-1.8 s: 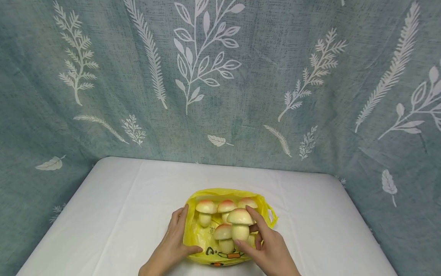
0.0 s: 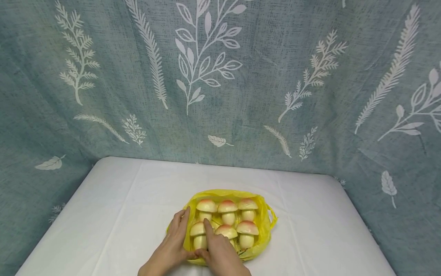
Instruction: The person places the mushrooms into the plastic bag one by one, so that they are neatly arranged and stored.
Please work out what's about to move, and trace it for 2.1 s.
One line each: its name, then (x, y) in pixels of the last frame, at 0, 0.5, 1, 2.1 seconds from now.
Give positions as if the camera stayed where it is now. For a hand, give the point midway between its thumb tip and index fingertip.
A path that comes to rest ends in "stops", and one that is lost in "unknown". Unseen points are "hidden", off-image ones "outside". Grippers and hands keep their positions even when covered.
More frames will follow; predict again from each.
right hand: (205, 231) (205, 231) (230, 216) unknown

